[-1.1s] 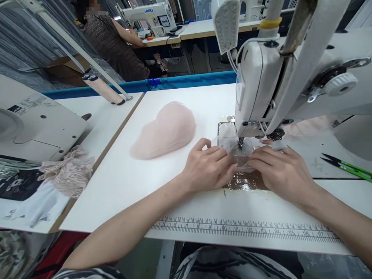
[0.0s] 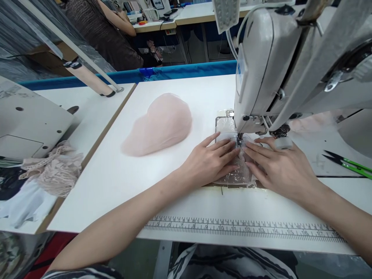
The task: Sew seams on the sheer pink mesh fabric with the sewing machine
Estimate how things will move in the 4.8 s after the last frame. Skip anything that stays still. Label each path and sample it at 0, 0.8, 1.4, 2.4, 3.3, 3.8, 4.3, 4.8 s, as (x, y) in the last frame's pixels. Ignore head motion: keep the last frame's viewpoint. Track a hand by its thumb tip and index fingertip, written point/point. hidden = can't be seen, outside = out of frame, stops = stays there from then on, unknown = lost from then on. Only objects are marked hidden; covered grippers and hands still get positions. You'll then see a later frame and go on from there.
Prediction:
sheer pink mesh piece: (240, 160) (241, 159) (240, 152) (239, 153) (237, 144) (235, 143) (231, 136) (226, 127)
left hand: (239, 168)/(240, 150) (239, 167)/(239, 149) (241, 175)/(238, 167) (234, 171)/(241, 161) (234, 167)/(241, 156) (239, 173)/(238, 158) (238, 163)/(236, 146) (236, 154)/(232, 137)
right hand: (251, 161)/(247, 147) (251, 159)/(247, 147) (251, 172)/(245, 159) (256, 167)/(244, 166) (254, 162)/(243, 158) (255, 165)/(243, 161) (258, 155)/(245, 149) (258, 157)/(245, 152)

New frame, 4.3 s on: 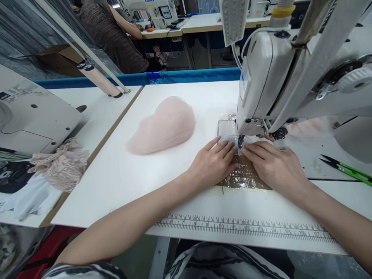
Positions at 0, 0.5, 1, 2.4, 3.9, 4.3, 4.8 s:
sheer pink mesh piece: (232, 138) (228, 130) (239, 177) (240, 211) (237, 202) (238, 203) (241, 202)
left hand: (239, 164)/(238, 148) (237, 155)/(233, 139) (244, 179)/(238, 167) (244, 180)/(241, 179) (240, 171)/(242, 170) (242, 173)/(242, 171) (241, 172)/(239, 174)
right hand: (259, 157)/(246, 151) (258, 159)/(246, 154) (257, 182)/(249, 196) (246, 182)/(248, 182) (249, 176)/(244, 172) (250, 176)/(246, 174) (255, 175)/(248, 174)

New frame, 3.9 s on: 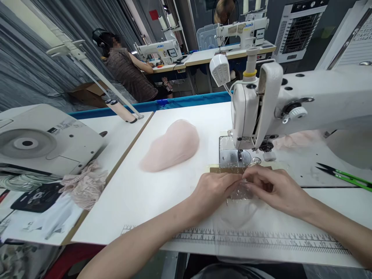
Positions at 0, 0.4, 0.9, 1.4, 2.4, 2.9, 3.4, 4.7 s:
sheer pink mesh piece: (239, 211) (240, 211) (242, 210) (248, 208) (247, 182) (247, 180) (247, 178) (246, 164)
left hand: (240, 181)/(242, 180) (241, 182)/(242, 181) (241, 182)/(239, 183) (242, 186)/(241, 185) (244, 183)/(245, 170) (245, 180)/(245, 167) (245, 179)/(245, 165) (239, 167)/(244, 171)
right hand: (249, 185)/(244, 182) (249, 185)/(246, 184) (253, 184)/(247, 183) (252, 180)/(251, 186) (250, 169)/(244, 160) (251, 167)/(241, 157) (252, 165)/(243, 155) (258, 167)/(247, 163)

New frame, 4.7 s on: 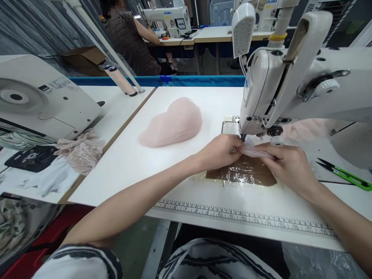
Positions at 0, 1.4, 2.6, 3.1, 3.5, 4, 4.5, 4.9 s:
sheer pink mesh piece: (247, 150) (242, 151) (242, 149) (242, 148) (241, 147) (242, 146) (241, 146) (245, 156)
left hand: (240, 152)/(244, 156) (237, 163)/(245, 158) (239, 162)/(242, 153) (240, 161)/(242, 151) (241, 160)/(241, 148) (241, 159)/(241, 146) (237, 155)/(231, 140) (242, 164)/(236, 151)
right hand: (259, 154)/(249, 149) (255, 163)/(247, 161) (250, 159)/(244, 154) (249, 158)/(245, 152) (251, 155)/(246, 148) (250, 153)/(246, 145) (249, 153)/(249, 141) (275, 152)/(255, 152)

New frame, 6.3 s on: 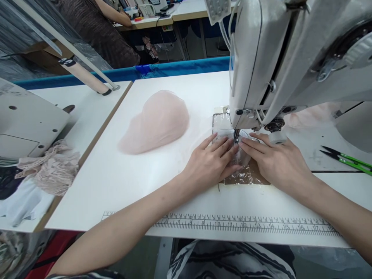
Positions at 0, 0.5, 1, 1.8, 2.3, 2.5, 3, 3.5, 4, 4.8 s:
left hand: (241, 166)/(239, 146) (242, 166)/(238, 146) (237, 173)/(235, 163) (243, 146)/(236, 141) (236, 145)/(236, 142) (234, 143)/(237, 142) (241, 151)/(238, 150) (232, 165)/(240, 154) (232, 165)/(240, 153) (233, 170)/(239, 160)
right hand: (262, 152)/(243, 142) (258, 154)/(242, 143) (250, 156)/(239, 154) (249, 140)/(246, 140) (249, 141)/(244, 140) (249, 140)/(245, 139) (250, 148)/(244, 149) (250, 162)/(241, 164) (250, 162)/(240, 163) (247, 163)/(240, 159)

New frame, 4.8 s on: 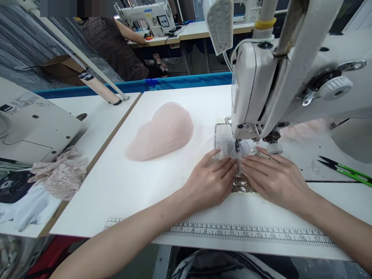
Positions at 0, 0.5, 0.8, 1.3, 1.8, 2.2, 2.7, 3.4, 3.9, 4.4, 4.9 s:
sheer pink mesh piece: (234, 157) (232, 153) (230, 148) (226, 143) (222, 138) (215, 134) (164, 222) (171, 131) (161, 132) stops
sheer pink mesh piece: hidden hidden hidden hidden hidden hidden hidden hidden hidden (281, 130) (303, 132)
left hand: (234, 178)/(240, 168) (236, 179)/(238, 166) (236, 175)/(236, 159) (238, 179)/(237, 164) (236, 167)/(236, 153) (216, 152)/(217, 155) (150, 187)/(161, 183) (161, 112)/(162, 110) (138, 128)/(141, 128) (284, 196)/(287, 186) (306, 146)/(298, 128)
right hand: (248, 171)/(241, 167) (246, 171)/(241, 164) (245, 166)/(241, 158) (257, 162)/(241, 158) (257, 160)/(242, 153) (254, 164)/(241, 158) (184, 187)/(190, 196) (181, 114)/(185, 108) (222, 174)/(211, 175) (297, 123)/(298, 120) (314, 125)/(314, 124)

